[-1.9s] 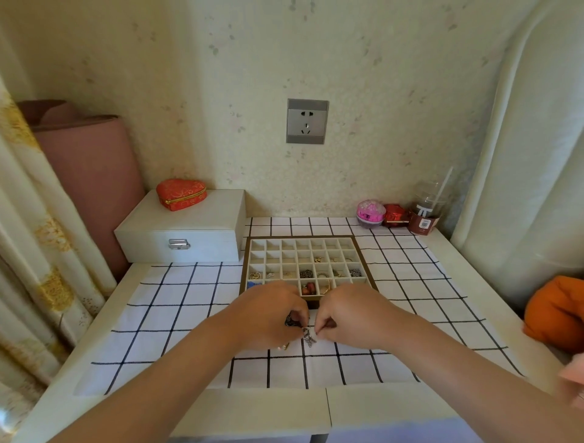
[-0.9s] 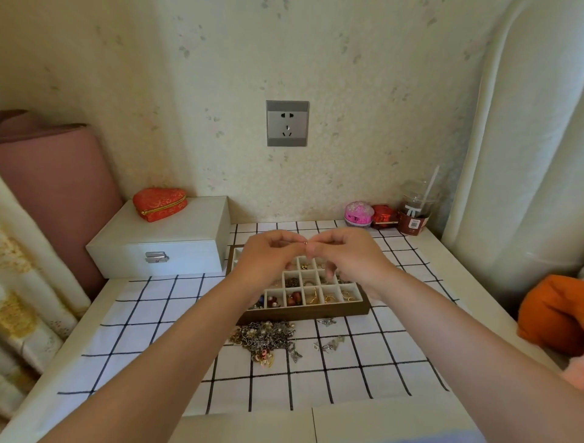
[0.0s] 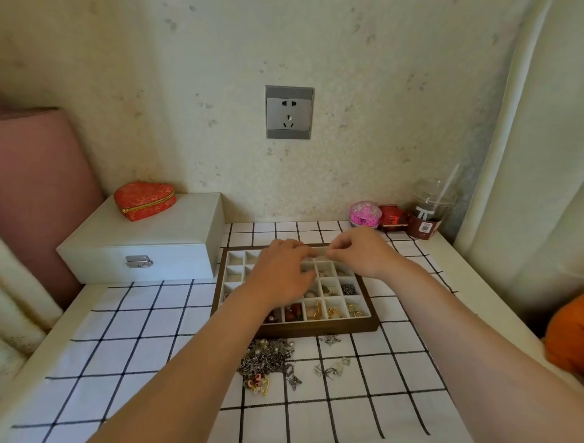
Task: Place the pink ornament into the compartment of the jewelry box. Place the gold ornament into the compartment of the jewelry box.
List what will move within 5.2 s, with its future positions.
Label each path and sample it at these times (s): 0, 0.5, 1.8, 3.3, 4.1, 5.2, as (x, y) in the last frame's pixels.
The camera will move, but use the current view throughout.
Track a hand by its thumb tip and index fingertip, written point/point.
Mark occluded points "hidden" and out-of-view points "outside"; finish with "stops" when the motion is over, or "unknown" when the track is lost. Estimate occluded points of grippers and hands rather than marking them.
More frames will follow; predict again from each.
small metallic earring: (327, 340) (327, 340) (317, 333) (287, 265) hidden hidden
left hand: (315, 267)/(319, 248) (317, 279)/(317, 252) (304, 334)/(318, 323) (265, 263)/(269, 258) (283, 287)/(286, 260) (319, 363)/(320, 361)
right hand: (325, 252)/(324, 257) (321, 263)/(322, 272) (318, 334)/(323, 343) (286, 258)/(285, 263) (296, 266)/(280, 272) (335, 375)/(331, 369)

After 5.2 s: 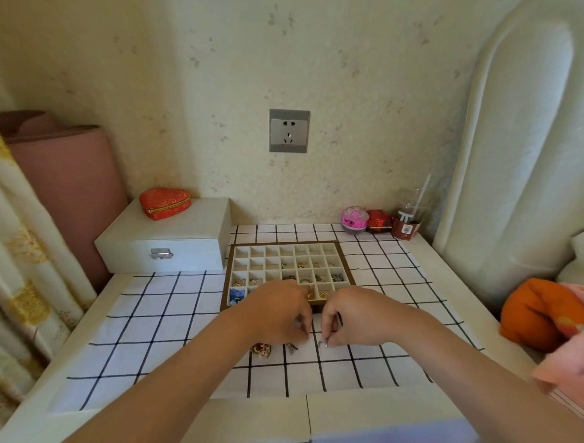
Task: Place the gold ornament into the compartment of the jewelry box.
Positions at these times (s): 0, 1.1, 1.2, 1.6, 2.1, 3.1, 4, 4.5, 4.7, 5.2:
silver dangling earring: (325, 343) (295, 251) (290, 250) (290, 257) hidden hidden hidden hidden hidden hidden
small curved silver earring: (328, 317) (328, 317) (328, 317) (328, 317) (328, 317) (325, 317) (316, 287) (314, 243) (311, 229) (320, 245)
left hand: (312, 332)/(312, 331) (295, 245)/(287, 243) (290, 239)/(282, 238) (273, 255)/(276, 247) (274, 277)/(275, 265) (307, 291)/(308, 267) (315, 275)/(320, 275) (312, 250)/(312, 247) (308, 232)/(310, 232) (295, 249)/(301, 246)
right hand: (325, 342)/(321, 338) (289, 246)/(289, 243) (287, 248)/(284, 243) (289, 254)/(288, 254) (287, 259)/(288, 265) (320, 308)/(310, 312) (318, 291)/(314, 293) (314, 246)/(313, 239) (312, 235)/(311, 230) (318, 244)/(315, 244)

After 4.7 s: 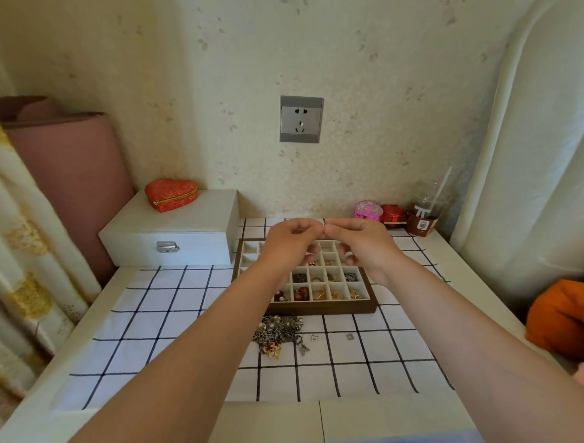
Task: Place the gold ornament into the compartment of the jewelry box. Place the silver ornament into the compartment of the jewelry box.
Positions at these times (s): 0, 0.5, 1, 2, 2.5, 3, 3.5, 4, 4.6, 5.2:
small curved silver earring: (324, 224) (331, 240) hidden hidden hidden hidden hidden hidden hidden hidden
square silver stud earring: (349, 336) (349, 336) (349, 336) (351, 336) (331, 291) (297, 251) hidden hidden hidden hidden
square white and silver stud earring: (314, 338) (314, 338) (314, 338) (314, 338) (314, 338) (314, 338) (314, 338) (314, 338) (314, 338) (304, 274)
left hand: (321, 227)/(324, 227) (306, 244)/(313, 241) (324, 275)/(323, 250) (334, 323)/(338, 321) (338, 303)/(333, 292) (296, 254)/(296, 247) (275, 289)/(268, 256) (275, 287)/(270, 258) (300, 326)/(306, 324) (299, 277)/(306, 273)
right hand: (326, 230)/(324, 224) (330, 239)/(327, 239) (329, 253)/(330, 260) (350, 343)/(342, 332) (330, 294)/(331, 297) (299, 249)/(296, 251) (282, 258)/(284, 269) (280, 254)/(280, 255) (316, 342)/(308, 332) (301, 286)/(301, 285)

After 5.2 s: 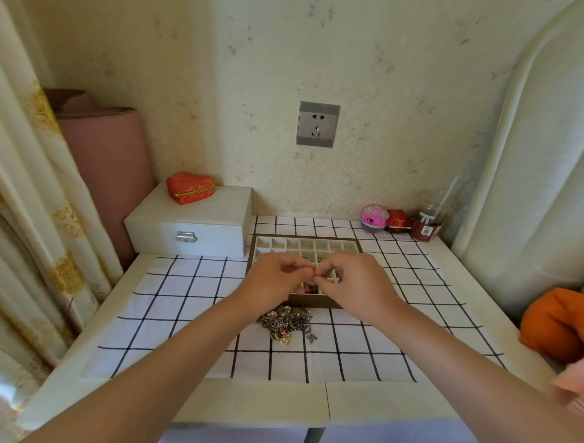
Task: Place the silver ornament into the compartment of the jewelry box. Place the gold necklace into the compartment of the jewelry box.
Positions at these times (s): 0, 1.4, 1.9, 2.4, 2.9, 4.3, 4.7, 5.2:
square white and silver stud earring: (316, 269) (281, 235) hidden hidden hidden hidden hidden hidden
gold necklace with pink charms: (281, 336) (281, 336) (281, 336) (281, 336) (281, 339) (261, 269) (272, 235) (250, 211)
left hand: (312, 270)/(319, 267) (278, 237)/(276, 231) (286, 278)/(283, 251) (269, 273)/(271, 262) (270, 330)/(280, 320) (279, 256)/(266, 270) (235, 230)/(227, 248) (231, 174)/(238, 187)
right hand: (313, 279)/(313, 278) (277, 240)/(278, 241) (300, 254)/(301, 266) (277, 288)/(273, 289) (278, 343)/(272, 332) (305, 246)/(288, 255) (306, 236)/(302, 238) (261, 239)/(257, 238)

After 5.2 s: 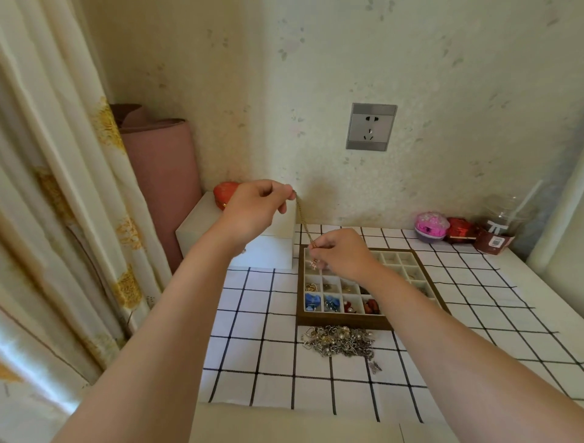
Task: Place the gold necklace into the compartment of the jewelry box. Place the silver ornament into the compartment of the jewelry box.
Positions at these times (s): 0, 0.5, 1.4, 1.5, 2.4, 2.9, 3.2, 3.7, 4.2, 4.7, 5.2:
gold necklace with pink charms: (303, 222) (307, 228) (311, 226) (310, 226) (311, 266) (313, 269) stops
left hand: (288, 184)/(295, 198) (309, 211)/(311, 221) (308, 230)/(319, 227) (302, 227)/(308, 224) (302, 263)/(308, 256) (316, 274)/(320, 262) (311, 275)/(314, 264) (303, 276)/(305, 268) (324, 331)/(333, 331) (308, 347)/(315, 342) (344, 331)/(345, 318)
right hand: (313, 252)/(308, 250) (302, 242)/(304, 244) (305, 241)/(309, 245) (310, 232)/(312, 240) (327, 265)/(311, 270) (326, 266)/(310, 268) (326, 265)/(309, 267) (321, 267)/(303, 264) (336, 321)/(326, 320) (341, 330)/(338, 335) (343, 302)/(344, 311)

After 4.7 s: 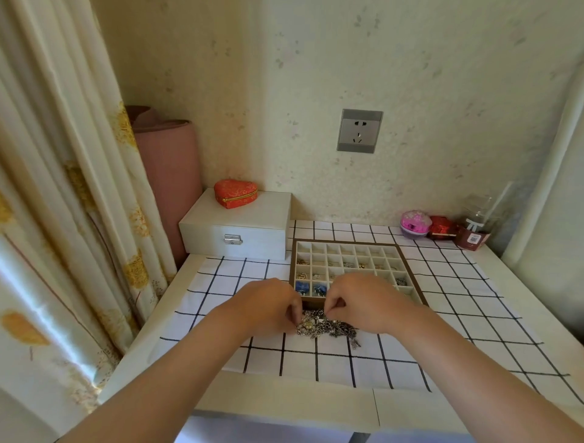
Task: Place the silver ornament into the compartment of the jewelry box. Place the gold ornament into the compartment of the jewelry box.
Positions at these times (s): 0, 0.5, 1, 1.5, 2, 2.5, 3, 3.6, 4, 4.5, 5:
silver pearl ornament: hidden (332, 295) (332, 265) (325, 224) (315, 234) hidden hidden hidden hidden hidden hidden
left hand: (296, 326)/(303, 322) (328, 311)/(329, 300) (330, 273)/(332, 252) (322, 217)/(325, 223) (310, 233)/(316, 238) (309, 269)/(310, 260) (310, 281)/(315, 280) (316, 324)/(321, 326) (321, 310)/(331, 302) (323, 323)/(325, 324) (324, 303)/(329, 298)
right hand: (325, 311)/(323, 315) (328, 285)/(328, 293) (335, 268)/(335, 281) (328, 217)/(323, 224) (318, 231)/(314, 235) (314, 254)/(312, 255) (323, 272)/(318, 273) (335, 304)/(315, 302) (339, 316)/(336, 315) (348, 322)/(342, 319) (332, 315)/(326, 305)

